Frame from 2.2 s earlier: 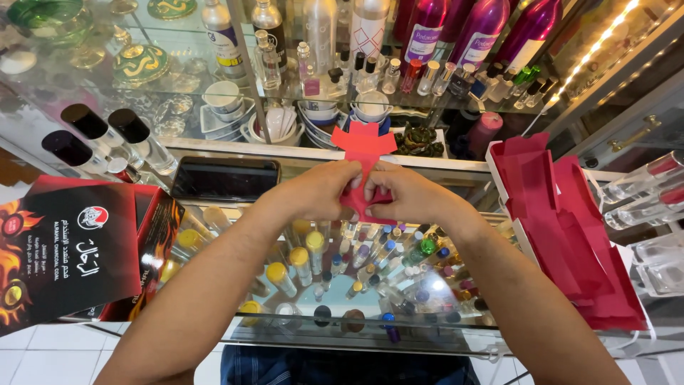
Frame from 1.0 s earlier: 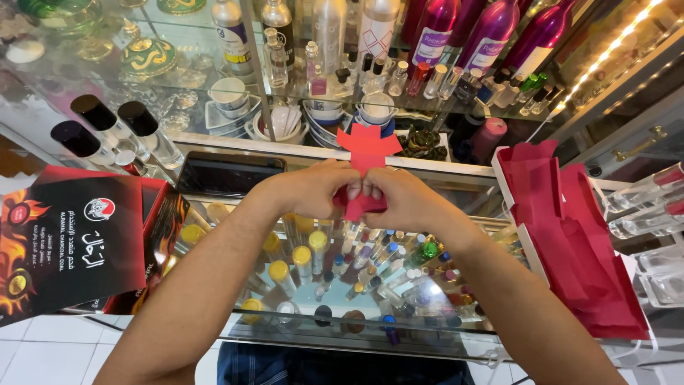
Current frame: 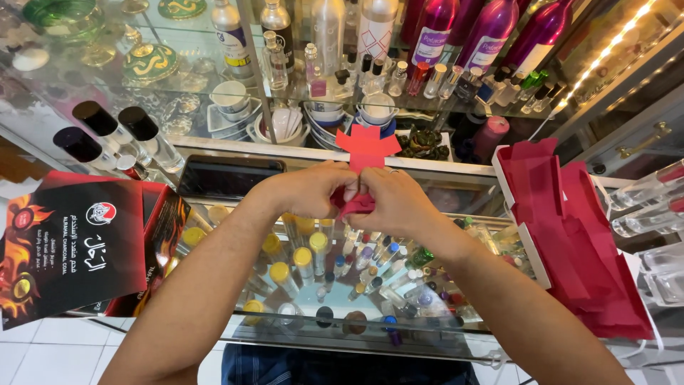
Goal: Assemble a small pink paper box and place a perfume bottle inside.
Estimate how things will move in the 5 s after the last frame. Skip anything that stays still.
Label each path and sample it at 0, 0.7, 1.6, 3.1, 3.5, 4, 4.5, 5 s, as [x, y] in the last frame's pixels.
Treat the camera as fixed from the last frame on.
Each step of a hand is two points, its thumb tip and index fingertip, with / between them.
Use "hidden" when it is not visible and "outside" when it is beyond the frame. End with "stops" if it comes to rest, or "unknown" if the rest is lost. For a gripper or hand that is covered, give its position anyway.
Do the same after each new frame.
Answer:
small pink paper box: [364, 171] [365, 173] [365, 172] [353, 197] [356, 199] [366, 210] [367, 210] [380, 202]
left hand: [337, 218]/[345, 202] [337, 218]/[345, 202] [337, 217]/[345, 200] [344, 183]/[344, 161] [334, 177]/[343, 164] [350, 217]/[360, 184] [352, 220]/[362, 188] [360, 215]/[374, 172]
right hand: [350, 222]/[363, 194] [370, 222]/[366, 195] [358, 224]/[365, 196] [370, 210]/[380, 202] [369, 202]/[374, 188] [383, 208]/[385, 166] [379, 208]/[400, 175] [416, 151]/[413, 142]

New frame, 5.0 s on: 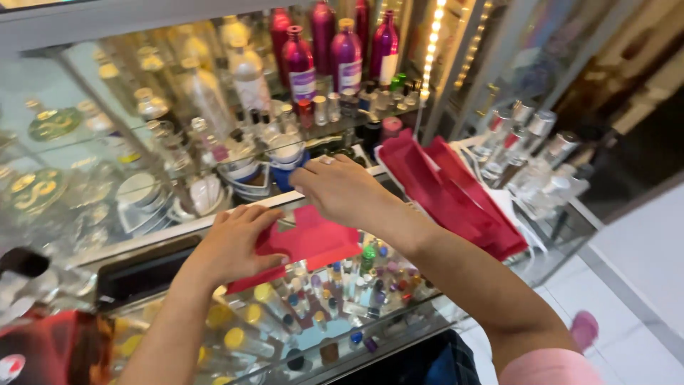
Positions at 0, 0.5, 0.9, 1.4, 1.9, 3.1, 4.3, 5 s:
small pink paper box: [296, 242] [295, 248] [294, 249] [295, 249] [299, 247] [277, 254] [277, 255] [269, 249]
clear perfume bottle with silver cap: [556, 189] [556, 189] [555, 194] [557, 192] [501, 201] [293, 225] [292, 237] [294, 238]
left hand: [282, 261]/[281, 217] [282, 251]/[265, 216] [265, 251]/[255, 237] [259, 246]/[261, 236] [255, 237]/[262, 226] [252, 243]/[259, 224] [242, 239]/[248, 227] [243, 229]/[269, 216]
right hand: [301, 188]/[298, 181] [573, 210]/[577, 190] [546, 205]/[574, 202] [540, 200]/[565, 199] [506, 207]/[521, 197] [298, 240]/[295, 217] [303, 251]/[281, 222] [304, 254]/[282, 222]

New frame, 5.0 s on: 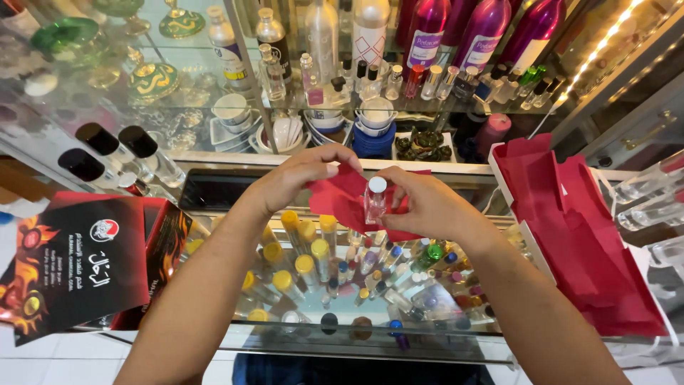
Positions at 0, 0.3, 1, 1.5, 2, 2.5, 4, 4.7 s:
small pink paper box: [351, 203] [361, 207] [358, 215] [363, 222] [382, 218] [383, 219] [359, 212] [368, 204]
clear perfume bottle with silver cap: [375, 201] [374, 200] [377, 194] [375, 199] [372, 196] [373, 197] [381, 196] [398, 194]
left hand: [334, 174]/[360, 170] [346, 200]/[361, 160] [369, 216]/[367, 177] [375, 225]/[375, 192] [376, 224]/[375, 187] [378, 227]/[375, 192] [345, 200]/[347, 165] [329, 189]/[337, 164]
right hand: [379, 220]/[368, 181] [384, 209]/[373, 169] [367, 192]/[370, 174] [369, 191]/[365, 178] [377, 185]/[372, 169] [377, 179]/[375, 178] [389, 215]/[378, 183] [405, 214]/[397, 184]

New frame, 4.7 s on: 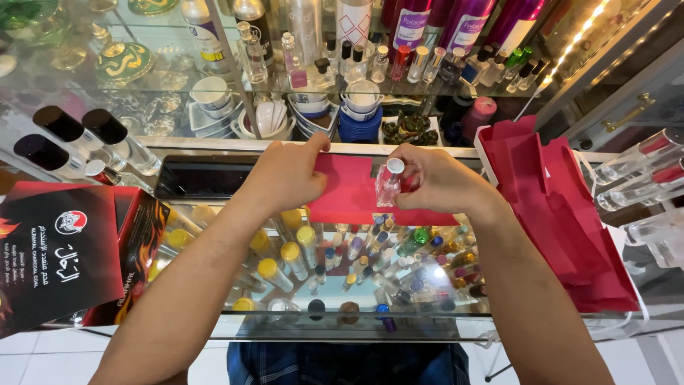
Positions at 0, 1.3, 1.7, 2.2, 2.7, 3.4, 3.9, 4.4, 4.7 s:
small pink paper box: [358, 192] [360, 185] [365, 187] [386, 185] [390, 185] [369, 170] stops
clear perfume bottle with silver cap: [389, 183] [369, 175] [369, 171] hidden hidden hidden hidden hidden hidden
left hand: [317, 178]/[325, 152] [321, 163]/[348, 136] [361, 210]/[364, 132] [366, 211]/[368, 147] [364, 209]/[368, 148] [364, 207]/[366, 149] [358, 203]/[347, 160] [365, 213]/[353, 163] [362, 213]/[350, 165]
right hand: [396, 203]/[388, 172] [367, 205]/[356, 170] [368, 206]/[367, 165] [418, 163]/[428, 155] [421, 168]/[428, 155] [395, 167]/[395, 134] [376, 196]/[385, 136] [370, 195]/[374, 123] [367, 195]/[365, 151]

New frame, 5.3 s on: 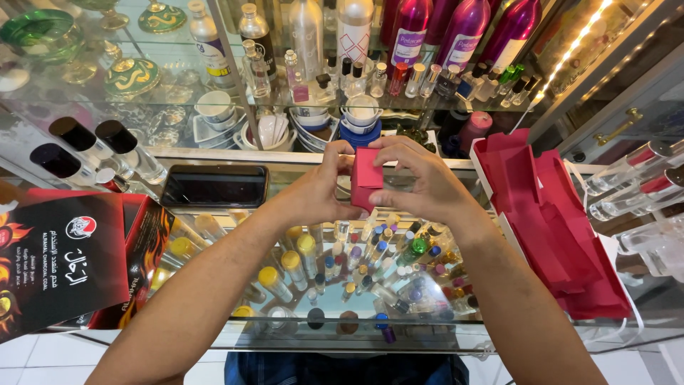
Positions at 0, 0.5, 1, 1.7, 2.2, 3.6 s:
small pink paper box: [367, 179] [364, 182] [362, 189] [365, 197] [375, 198] [369, 203]
thin white ribbon: [637, 312] [637, 312] [637, 312] [637, 312] [637, 312] [670, 297]
left hand: [364, 222]/[355, 159] [353, 220]/[360, 162] [347, 219]/[361, 169] [359, 242]/[368, 188] [375, 236]/[388, 181] [372, 236]/[389, 186]
right hand: [367, 201]/[374, 167] [384, 203]/[392, 176] [383, 222]/[388, 169] [392, 197]/[387, 174] [406, 163]/[402, 158] outside/[677, 276]

